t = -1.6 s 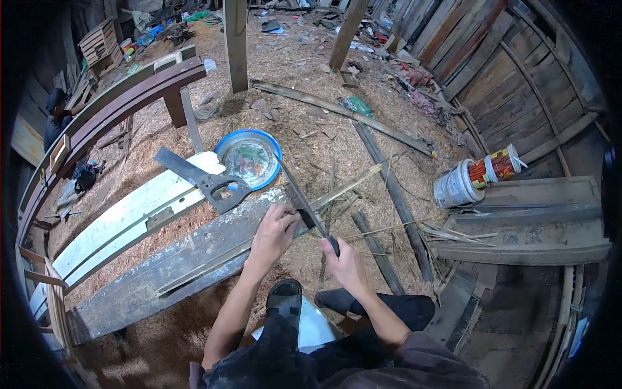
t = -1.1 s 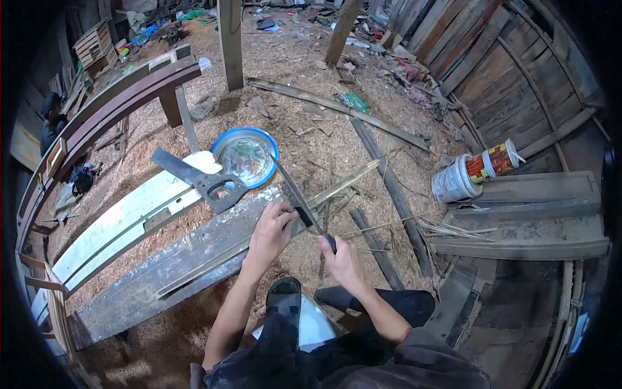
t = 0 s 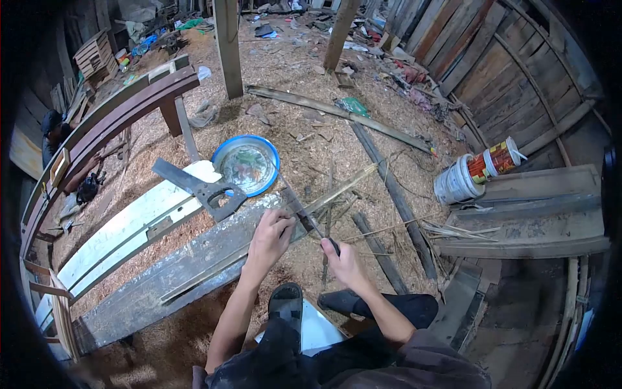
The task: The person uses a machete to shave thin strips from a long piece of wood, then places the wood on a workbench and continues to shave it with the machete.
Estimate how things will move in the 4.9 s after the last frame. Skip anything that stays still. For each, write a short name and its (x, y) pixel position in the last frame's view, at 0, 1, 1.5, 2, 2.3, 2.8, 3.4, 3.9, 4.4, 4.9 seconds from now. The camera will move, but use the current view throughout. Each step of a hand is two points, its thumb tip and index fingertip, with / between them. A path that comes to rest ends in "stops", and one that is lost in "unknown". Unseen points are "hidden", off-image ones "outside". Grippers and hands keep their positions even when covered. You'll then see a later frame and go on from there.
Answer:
machete with black handle: (310, 215) (312, 210) (311, 214) (308, 213) (315, 198) (309, 213) (308, 205) (305, 207) (305, 208) (326, 204)
left hand: (291, 229)/(293, 221) (288, 228)/(291, 220) (293, 227)/(295, 219) (292, 227)/(295, 217) (293, 227)/(294, 220) (292, 229)/(294, 221) (292, 229)/(295, 222) (294, 226)/(295, 219) (293, 232)/(295, 225) (301, 222)/(301, 211)
right hand: (323, 240)/(328, 252) (325, 239)/(328, 255) (321, 240)/(327, 254) (320, 238)/(326, 252) (330, 238)/(329, 252) (321, 240)/(326, 250) (326, 235)/(328, 252) (325, 231)/(326, 252) (321, 239)/(329, 258) (344, 239)/(341, 259)

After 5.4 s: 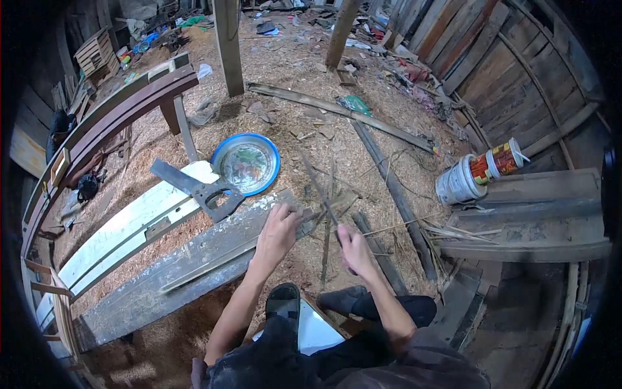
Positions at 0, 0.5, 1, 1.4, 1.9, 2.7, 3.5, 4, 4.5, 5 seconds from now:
machete with black handle: (327, 206) (339, 198) (325, 210) (326, 205) (329, 199) (311, 213) (310, 217) (316, 215) stops
long thin pale wood strip: (272, 233) (274, 234) (279, 226) (281, 223) (263, 229) (240, 252) stops
right hand: (345, 227)/(345, 247) (351, 233)/(343, 253) (340, 250)/(338, 261) (339, 241)/(339, 250) (338, 233)/(336, 246) (327, 246)/(331, 248) (325, 252)/(329, 253) (325, 244)/(330, 250) (330, 249)/(331, 253) (330, 252)/(329, 258)

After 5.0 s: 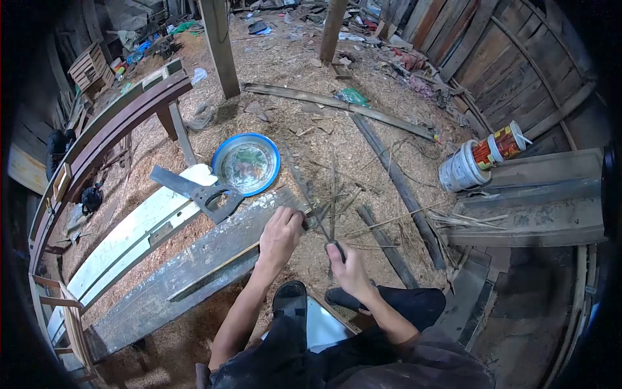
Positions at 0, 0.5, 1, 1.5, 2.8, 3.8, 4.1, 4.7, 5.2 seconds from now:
machete with black handle: (314, 209) (317, 208) (315, 216) (317, 209) (300, 210) (293, 221) (292, 220) (305, 209) (306, 201)
long thin pale wood strip: (244, 254) (244, 255) (243, 255) (247, 255) (235, 261) (239, 274) (240, 272) (243, 268) (245, 265)
left hand: (298, 223)/(301, 216) (300, 226)/(301, 219) (301, 222)/(301, 215) (305, 223)/(302, 221) (288, 223)/(287, 214) (286, 233)/(288, 226) (285, 236)/(287, 228) (288, 233)/(289, 226) (288, 230)/(289, 221)
right hand: (331, 247)/(331, 253) (333, 243)/(332, 257) (328, 247)/(327, 260) (332, 246)/(329, 263) (321, 252)/(328, 254) (320, 254)/(336, 250) (320, 257)/(337, 252) (330, 242)/(343, 240) (329, 238)/(342, 241)

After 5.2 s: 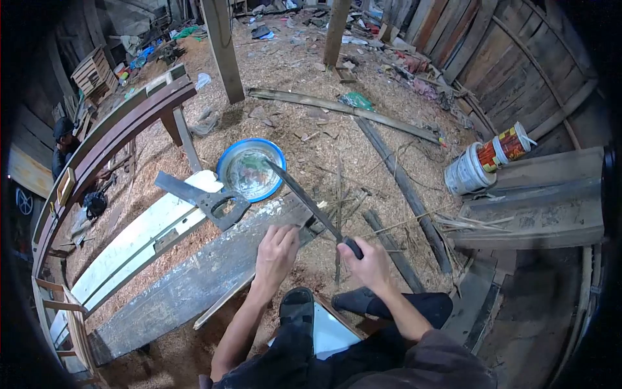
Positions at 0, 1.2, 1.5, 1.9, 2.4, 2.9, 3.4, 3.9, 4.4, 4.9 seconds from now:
machete with black handle: (314, 208) (326, 225) (335, 206) (329, 203) (322, 213) (312, 217) (314, 214) (338, 211) (312, 220) (320, 203)
long thin pale wood strip: (252, 273) (252, 273) (250, 272) (250, 271) (249, 273) (249, 275) (255, 271) (261, 264) (258, 261) (258, 259)
right hand: (337, 245)/(350, 248) (344, 249)/(344, 260) (353, 245)/(352, 256) (350, 240)/(349, 256) (345, 245)/(343, 251) (336, 254)/(346, 258) (330, 249)/(343, 249) (348, 240)/(361, 247) (334, 258)/(347, 255) (336, 242)/(351, 242)

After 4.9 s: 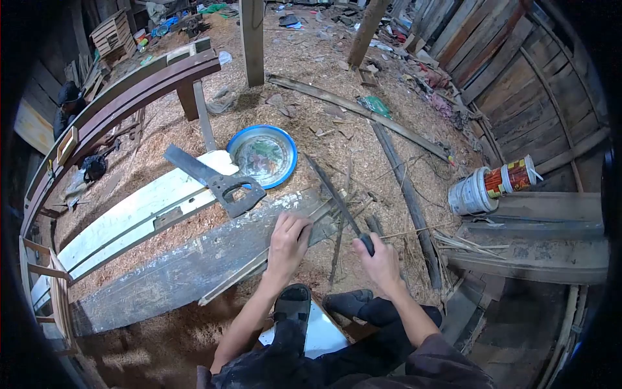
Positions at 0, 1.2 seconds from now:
machete with black handle: (339, 203) (331, 220)

